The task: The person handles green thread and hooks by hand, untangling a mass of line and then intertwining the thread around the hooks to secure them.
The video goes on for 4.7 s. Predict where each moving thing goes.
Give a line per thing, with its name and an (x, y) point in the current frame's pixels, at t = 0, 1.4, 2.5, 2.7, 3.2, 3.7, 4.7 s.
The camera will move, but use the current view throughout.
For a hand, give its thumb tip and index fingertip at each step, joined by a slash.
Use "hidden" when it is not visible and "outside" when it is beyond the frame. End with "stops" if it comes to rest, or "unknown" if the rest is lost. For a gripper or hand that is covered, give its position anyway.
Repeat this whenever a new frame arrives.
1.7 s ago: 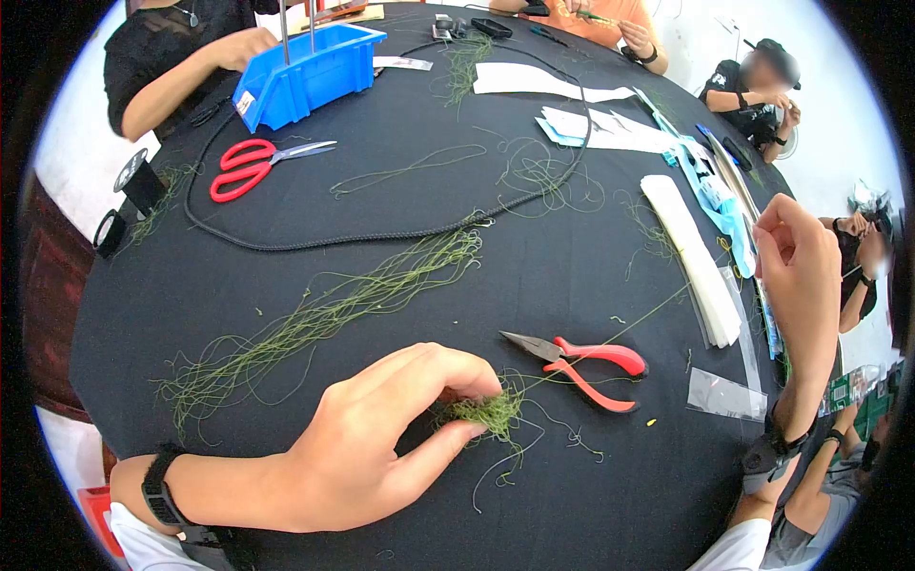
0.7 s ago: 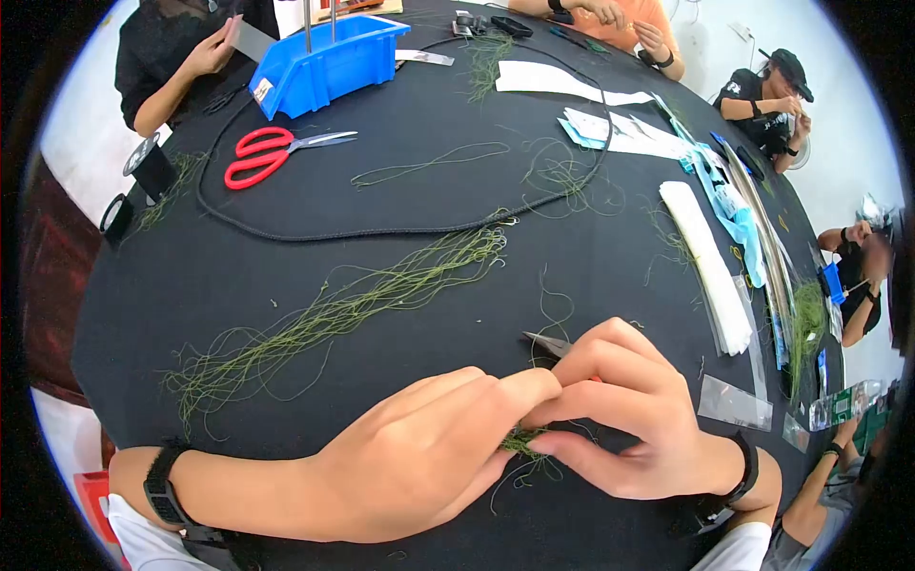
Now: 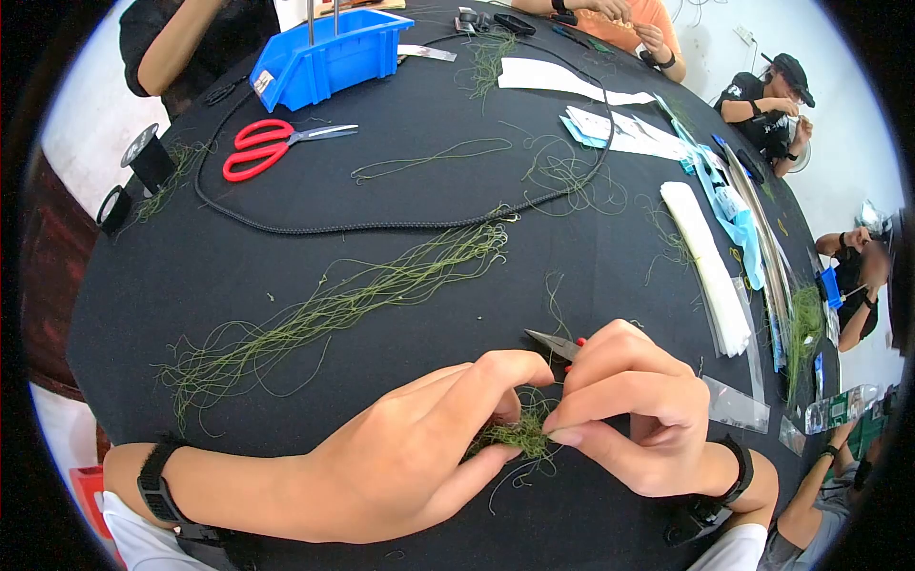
tangled clump of green thread and hooks: (522, 433) (529, 430) (530, 431) (531, 430) (532, 437) (537, 439) (536, 406)
left hand: (503, 457)/(539, 371) (491, 438)/(548, 387) (491, 443)/(548, 394) (492, 443)/(547, 394) (489, 442)/(543, 403) (490, 435)/(544, 416) (510, 448)/(553, 430)
right hand: (548, 439)/(550, 426) (620, 391)/(614, 374) (622, 383)/(608, 372) (622, 386)/(608, 376) (630, 389)/(610, 379) (644, 424)/(627, 410) (560, 452)/(543, 434)

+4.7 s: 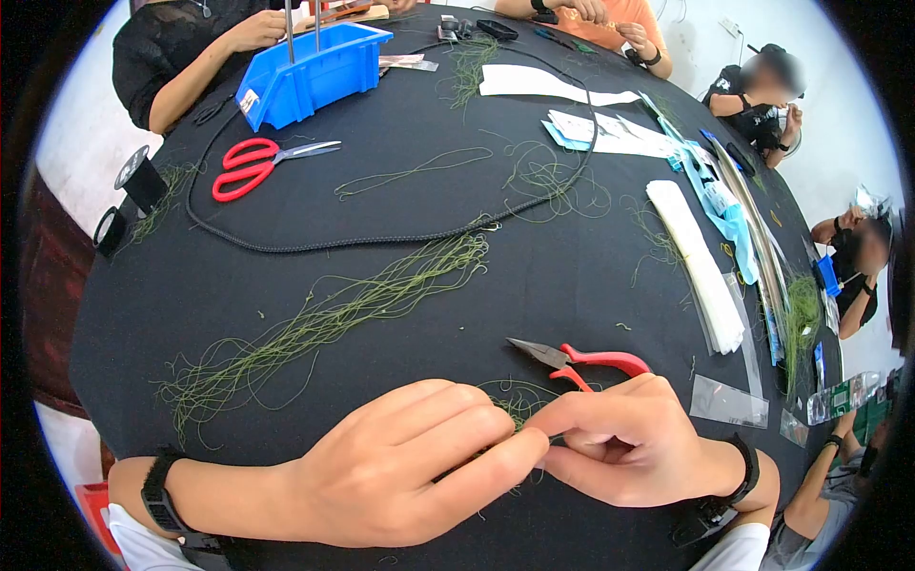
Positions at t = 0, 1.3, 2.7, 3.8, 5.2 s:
tangled clump of green thread and hooks: (515, 414) (524, 437) (511, 412) (513, 418) (521, 420)
left hand: (492, 455)/(529, 437) (485, 440)/(510, 422) (477, 448)/(511, 433) (480, 456)/(502, 446) (486, 453)/(503, 449)
right hand: (542, 458)/(523, 441) (566, 451)/(572, 437) (608, 368)/(595, 372) (555, 448)/(551, 429) (561, 420)/(554, 405)

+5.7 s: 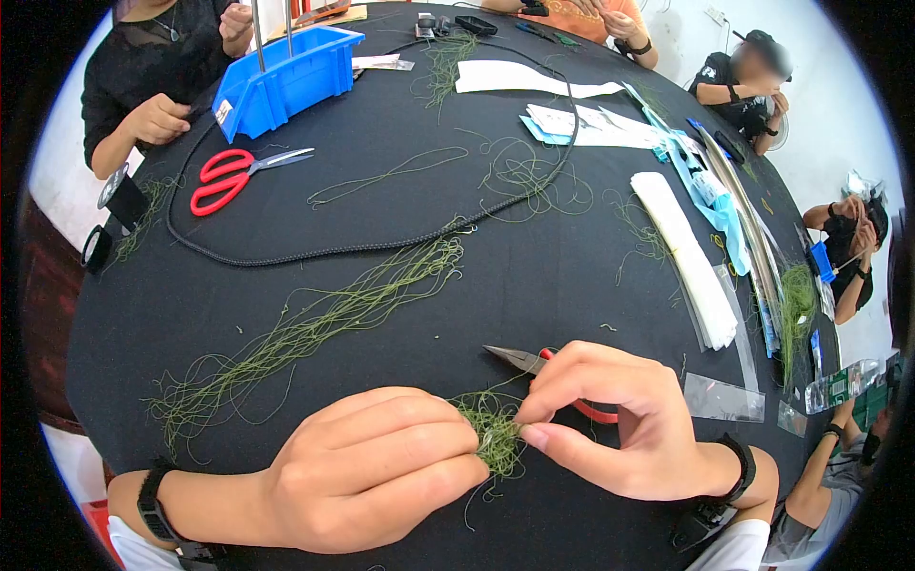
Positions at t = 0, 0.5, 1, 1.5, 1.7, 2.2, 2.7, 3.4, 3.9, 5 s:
tangled clump of green thread and hooks: (495, 433) (493, 430) (491, 431) (494, 431) (495, 430) (501, 434) (503, 440) (500, 443) (493, 448) (480, 456)
left hand: (461, 466)/(476, 464) (455, 463)/(473, 463) (452, 461)/(472, 458) (452, 457)/(470, 457) (454, 456)/(469, 455) (458, 467)/(478, 460) (470, 470)/(479, 451) (471, 471)/(477, 448) (469, 480)/(472, 457) (462, 468)/(463, 450)
right hand: (532, 432)/(528, 421) (539, 420)/(538, 403) (538, 436)/(527, 433) (540, 432)/(535, 427) (538, 434)/(538, 421) (524, 440)/(536, 434) (519, 446)/(531, 446) (519, 459)/(511, 449) (524, 475)/(503, 465) (515, 456)/(507, 441)

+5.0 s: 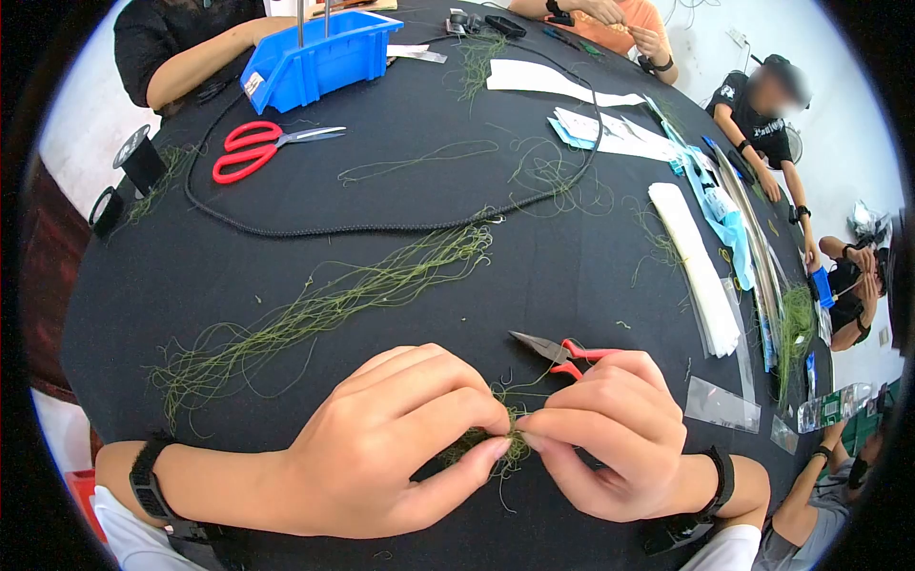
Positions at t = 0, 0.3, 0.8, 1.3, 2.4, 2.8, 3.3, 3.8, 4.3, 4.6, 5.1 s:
tangled clump of green thread and hooks: (500, 440) (500, 438) (491, 434) (498, 430) (503, 430) (500, 432) (461, 466) stops
single green thread with hook: hidden hidden (630, 406) (686, 384) (694, 366) (692, 364) (680, 380) (503, 460) (270, 272) (251, 301) (310, 313)
left hand: (487, 448)/(492, 428) (489, 451)/(495, 433) (481, 450)/(486, 420) (487, 449)/(496, 421) (488, 454)/(495, 425) (480, 451)/(490, 425) (519, 460)/(528, 353) (470, 493)/(475, 386) (152, 361)/(222, 356) (119, 373)/(135, 380) (155, 379)/(159, 375)
right hand: (537, 439)/(535, 420) (540, 448)/(523, 446) (756, 354)/(734, 336) (855, 257)/(825, 188) (871, 211)/(856, 178) (881, 215)/(872, 192) (714, 315)/(709, 334) (525, 460)/(517, 448) (596, 114)/(555, 131) (515, 197)/(505, 206) (489, 247)/(496, 258)

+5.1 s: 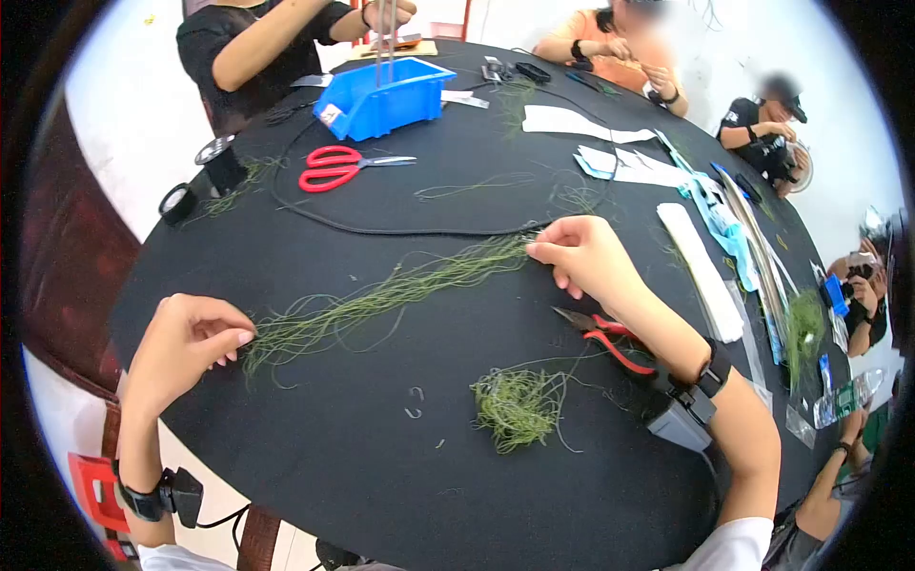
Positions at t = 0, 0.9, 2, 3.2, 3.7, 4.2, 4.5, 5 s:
tangled clump of green thread and hooks: (518, 405) (509, 408) (518, 394) (534, 381) (540, 371) (539, 383) (535, 394) (530, 388)
left hand: (236, 337)/(239, 335) (505, 393)/(491, 369) (491, 380)/(484, 370) (490, 395)/(518, 376) (497, 396)/(515, 371) (504, 393)/(518, 367) (495, 392)/(518, 376) (493, 394)/(515, 380)
right hand: (527, 245)/(532, 255) (560, 393)/(564, 367) (669, 352)/(671, 346) (700, 258)/(699, 267) (692, 216)/(685, 228) (620, 287)/(620, 289) (578, 390)/(572, 371) (574, 397)/(572, 387)

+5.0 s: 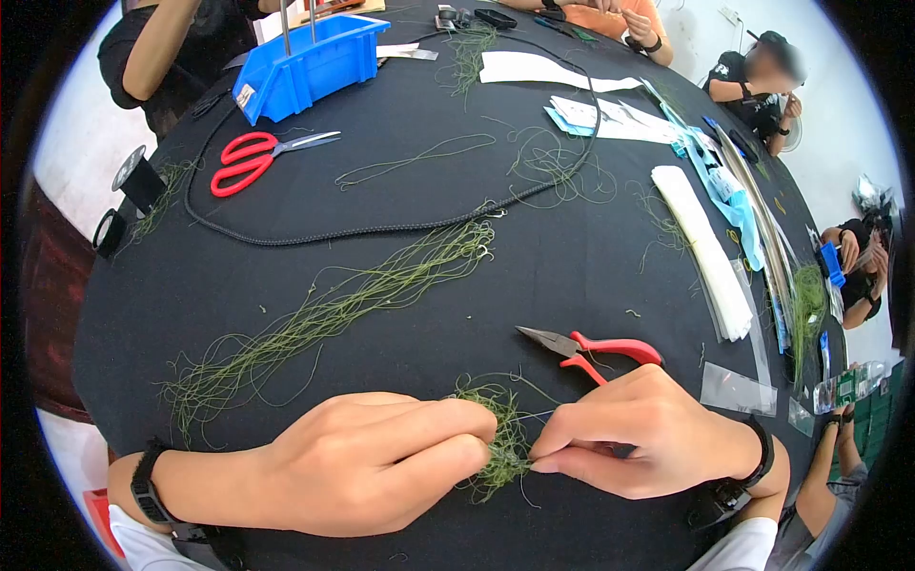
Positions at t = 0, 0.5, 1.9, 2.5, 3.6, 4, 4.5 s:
tangled clump of green thread and hooks: (496, 445) (497, 425) (504, 450) (499, 443) stops
left hand: (447, 462)/(471, 455) (463, 478)/(488, 466) (464, 484)/(477, 474) (471, 476)/(480, 454) (470, 464)/(479, 444) (469, 459)/(473, 441) (474, 469)/(484, 451)
right hand: (552, 467)/(549, 458) (562, 477)/(548, 464) (554, 483)/(563, 472) (520, 492)/(550, 427) (517, 461)/(510, 452) stops

